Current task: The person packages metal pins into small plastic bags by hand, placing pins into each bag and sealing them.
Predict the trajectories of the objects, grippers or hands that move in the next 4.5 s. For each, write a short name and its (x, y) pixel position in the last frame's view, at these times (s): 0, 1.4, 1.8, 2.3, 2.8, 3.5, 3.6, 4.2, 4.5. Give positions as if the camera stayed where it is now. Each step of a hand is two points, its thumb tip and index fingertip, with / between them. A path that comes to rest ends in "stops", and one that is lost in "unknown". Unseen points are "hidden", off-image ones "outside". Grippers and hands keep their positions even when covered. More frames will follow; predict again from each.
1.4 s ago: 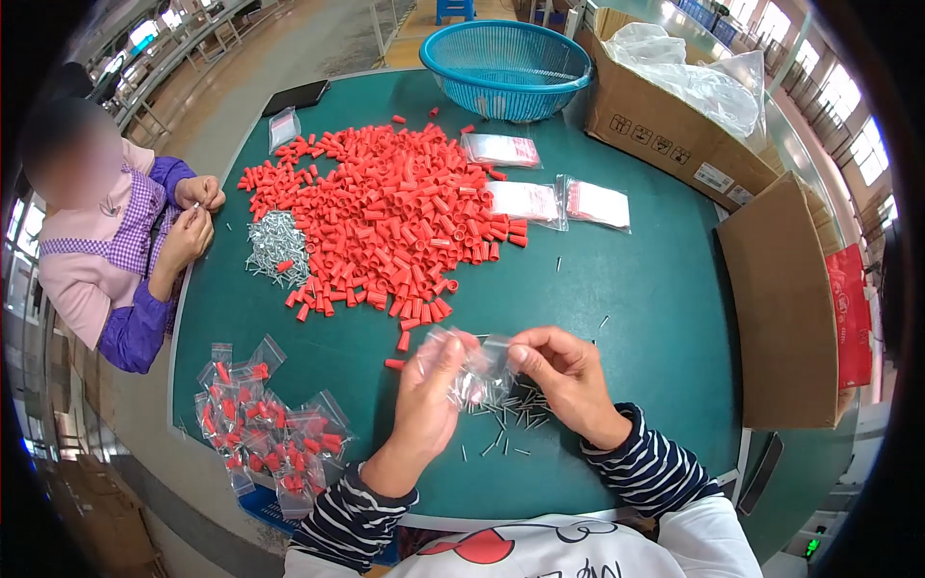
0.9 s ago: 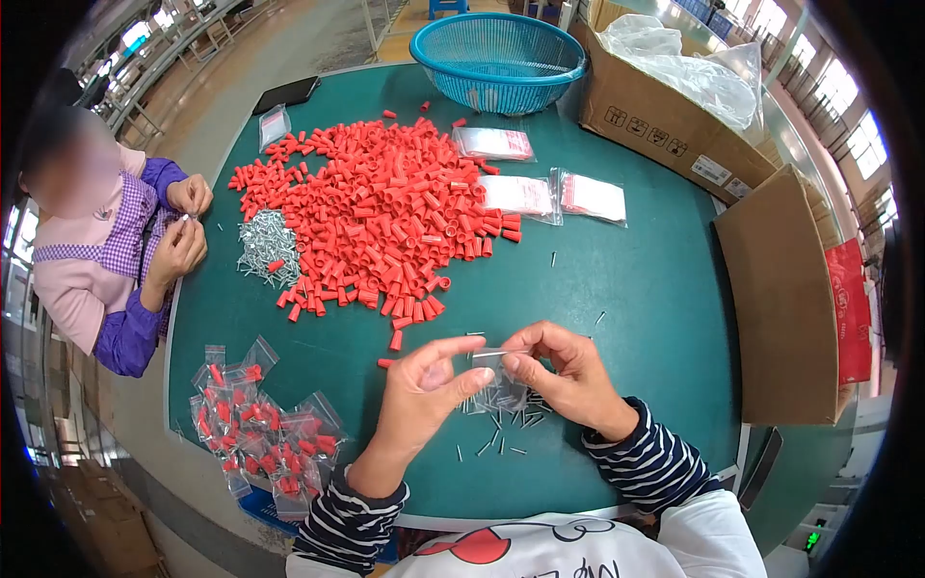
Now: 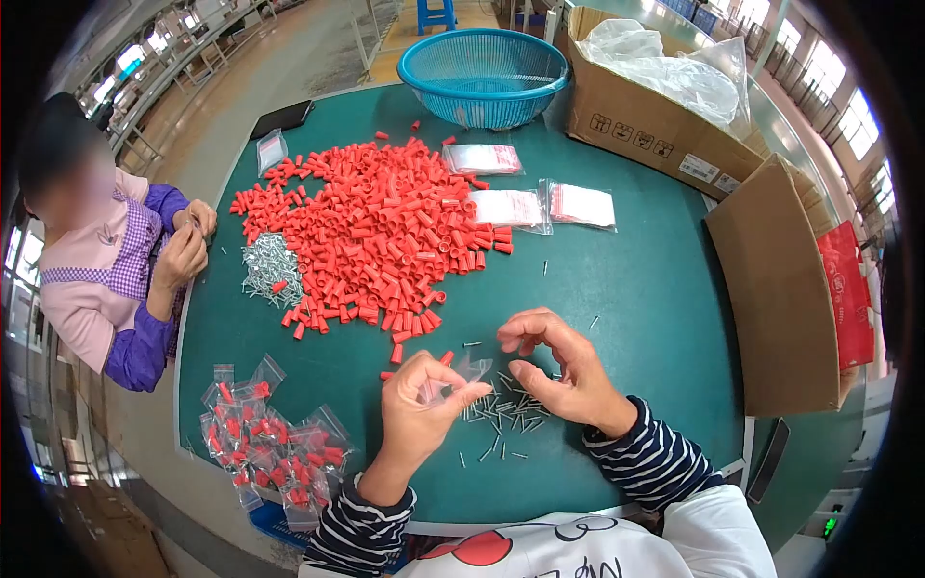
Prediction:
small clear zip bag: (465, 377) (473, 388) (426, 343) (439, 354) (442, 359) (471, 384) (466, 385) (466, 376) (465, 373)
bunch of empty clear zip bags: (431, 390) (443, 397) (379, 371) (394, 376) (402, 379) (435, 393) (432, 393) (426, 389) (416, 386)
few small metal pins: hidden hidden hidden hidden (487, 397) (487, 380) (482, 381) (473, 369) hidden
left hand: (485, 388)/(458, 389) (492, 402)/(473, 386) (426, 364)/(415, 343) (436, 371)/(428, 349) (440, 373)/(432, 352) (471, 395)/(466, 370) (473, 395)/(468, 372) (469, 386)/(469, 369) (461, 381)/(461, 356)
right hand: (518, 369)/(505, 336) (530, 393)/(499, 391) (540, 370)/(536, 356) (494, 393)/(505, 383) (492, 406)/(495, 395) (494, 387)/(494, 377) (491, 390)/(487, 376) (504, 392)/(493, 378) (493, 385)/(498, 374)

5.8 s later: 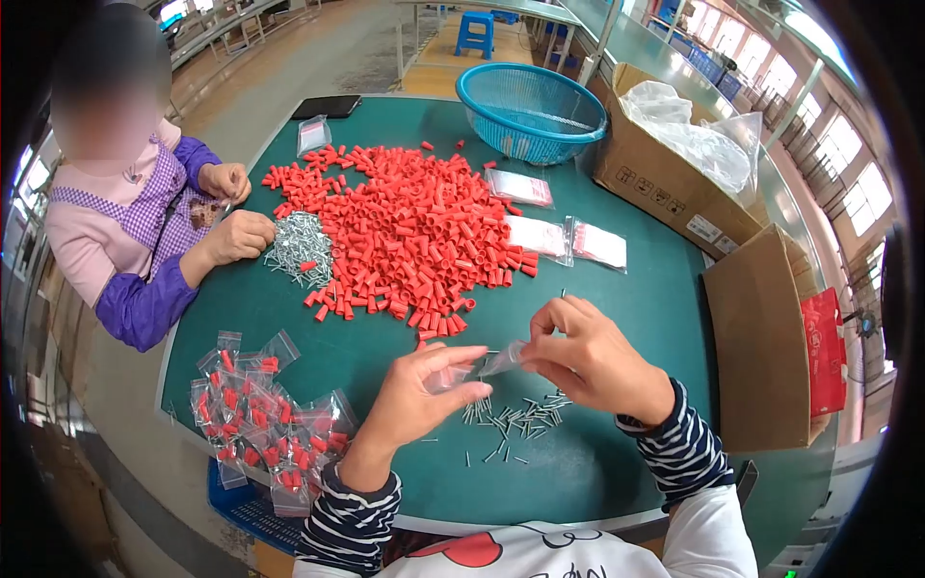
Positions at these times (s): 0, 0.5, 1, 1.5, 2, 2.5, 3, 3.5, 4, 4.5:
small clear zip bag: (496, 363) (496, 372) (481, 360) (484, 362) (473, 372) (480, 371) (492, 376) (500, 371) (492, 388) (286, 437)
bunch of empty clear zip bags: (444, 380) (459, 389) (449, 379) (451, 378) (450, 380) (454, 383) (448, 386) (445, 380) (456, 382) (428, 364)
red plastic cap: hidden hidden (497, 284) (518, 316) (494, 356) (492, 364) (493, 374) (494, 384) (495, 394) hidden
left hand: (487, 395)/(482, 361) (498, 392)/(499, 364) (490, 379)/(484, 354) (488, 379)/(483, 354) (488, 376)/(481, 351) (488, 380)/(485, 354) (490, 391)/(493, 362) (484, 373)/(478, 364) (500, 381)/(493, 372) (457, 349)/(471, 338)
right hand: (536, 372)/(531, 362) (539, 335)/(528, 317) (511, 291)/(502, 281) (531, 319)/(522, 311) (516, 366)/(503, 351) (511, 362)/(504, 352) (516, 381)/(508, 361) (521, 372)/(518, 366) (511, 376)/(512, 370) (468, 366)/(462, 331)

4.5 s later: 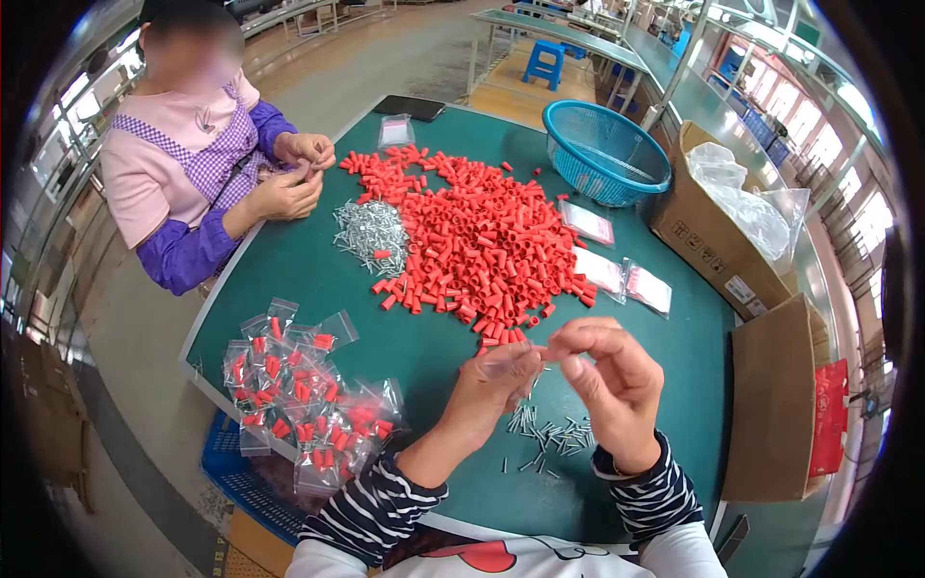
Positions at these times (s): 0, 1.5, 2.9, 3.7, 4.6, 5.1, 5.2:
small clear zip bag: (523, 360) (565, 387) (530, 395) (544, 393) stops
bunch of empty clear zip bags: (497, 367) (520, 393) (509, 394) (512, 393) stops
few small metal pins: hidden hidden hidden (624, 404) (597, 381) (601, 385) (600, 393)
left hand: (530, 357)/(538, 351) (559, 394)/(559, 374) (546, 403)/(537, 391) (542, 402)/(544, 379) (549, 404)/(551, 381) stops
right hand: (559, 368)/(560, 337) (574, 394)/(586, 353) (614, 397)/(621, 365) (632, 414)/(644, 391) (606, 383)/(607, 377) (610, 389)/(610, 383) (612, 397)/(614, 390)

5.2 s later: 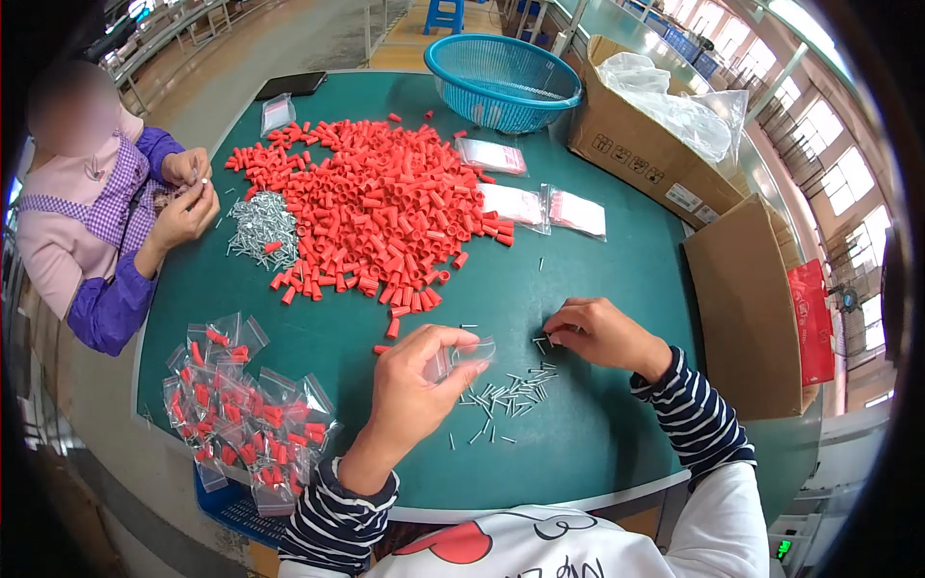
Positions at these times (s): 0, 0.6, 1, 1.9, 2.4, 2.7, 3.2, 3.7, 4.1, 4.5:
small clear zip bag: (471, 355) (471, 357) (472, 356) (477, 358) (470, 357) (466, 348) (455, 355) (470, 347) (479, 362) (499, 341)
red plastic cap: hidden hidden hidden hidden (504, 235) (507, 249) (493, 288) (469, 350) (485, 356) (507, 337)
few small metal pins: (541, 340) (534, 371) (558, 365) (511, 353) (460, 354) (453, 348) hidden hidden hidden hidden
left hand: (477, 365)/(469, 341) (477, 365)/(469, 342) (478, 366)/(470, 342) (476, 370)/(474, 342) (475, 364)/(467, 338) (470, 360)/(460, 332) (479, 363)/(470, 334) (479, 363)/(471, 333) (487, 373)/(483, 351) (488, 381)/(479, 340)
right hand: (555, 343)/(555, 334) (549, 374)/(550, 366) (547, 372)/(547, 360) (513, 362)/(514, 351) (509, 243)/(505, 227) (515, 256)/(506, 245) (492, 357)/(474, 344) (502, 358)/(481, 329) (511, 373)/(507, 353) (529, 362)/(534, 351)

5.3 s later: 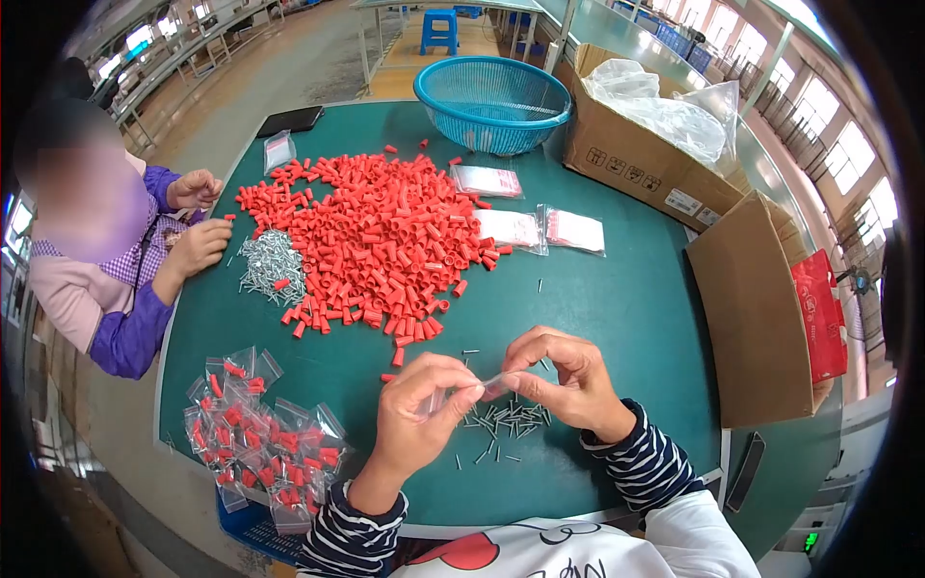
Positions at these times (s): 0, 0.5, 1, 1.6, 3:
small clear zip bag: (494, 387) (495, 379) (492, 377) (468, 327) (309, 445)
bunch of empty clear zip bags: (429, 403) (427, 401) (433, 400) hidden (455, 369)
left hand: (481, 396)/(476, 381) (477, 393)/(472, 380) (485, 394)/(480, 379) (428, 359)/(429, 338) (459, 368)/(465, 363)
right hand: (509, 383)/(511, 376) (506, 381)/(508, 372) (510, 378)/(513, 373) (475, 324)/(472, 313) (489, 373)/(488, 362)

